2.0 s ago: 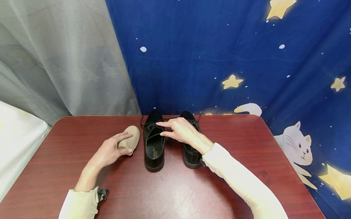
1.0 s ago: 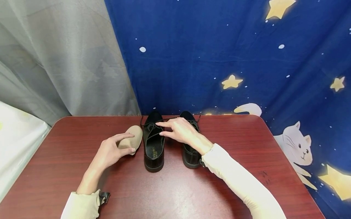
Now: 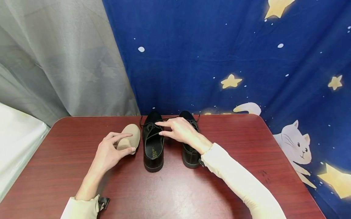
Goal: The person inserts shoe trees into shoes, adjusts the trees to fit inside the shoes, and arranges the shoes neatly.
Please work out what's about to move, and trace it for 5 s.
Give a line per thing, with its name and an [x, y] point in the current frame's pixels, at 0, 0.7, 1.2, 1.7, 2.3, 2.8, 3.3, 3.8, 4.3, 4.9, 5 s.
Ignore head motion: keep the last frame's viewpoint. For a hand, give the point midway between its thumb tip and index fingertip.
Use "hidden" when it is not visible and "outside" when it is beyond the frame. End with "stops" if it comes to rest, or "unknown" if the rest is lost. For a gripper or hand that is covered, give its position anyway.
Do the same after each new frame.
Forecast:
beige shoe tree: [129, 138] [131, 139] [132, 139] [132, 139] [134, 142] [137, 144] [139, 146] [142, 148] [145, 150] [148, 152] [148, 152]
left hand: [130, 142] [132, 142] [132, 142] [132, 143] [135, 146] [138, 149] [140, 150] [144, 153] [147, 154] [149, 158] [150, 158]

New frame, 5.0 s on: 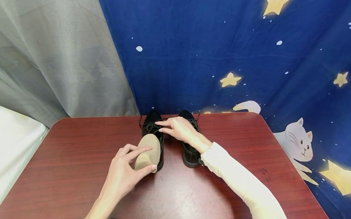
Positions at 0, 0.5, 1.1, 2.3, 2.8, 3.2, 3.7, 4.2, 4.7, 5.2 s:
beige shoe tree: [148, 153] [150, 153] [152, 152] [155, 149] [156, 147] [156, 146] [155, 145] stops
left hand: [150, 158] [151, 159] [155, 156] [160, 152] [160, 150] [159, 148] [158, 145] [158, 143] [154, 143] [151, 142]

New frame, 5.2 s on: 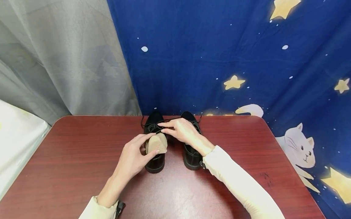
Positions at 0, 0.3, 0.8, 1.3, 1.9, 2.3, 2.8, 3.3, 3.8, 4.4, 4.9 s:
left hand: [154, 143] [150, 144] [149, 144] [151, 144] [150, 141] [150, 139] [150, 136] stops

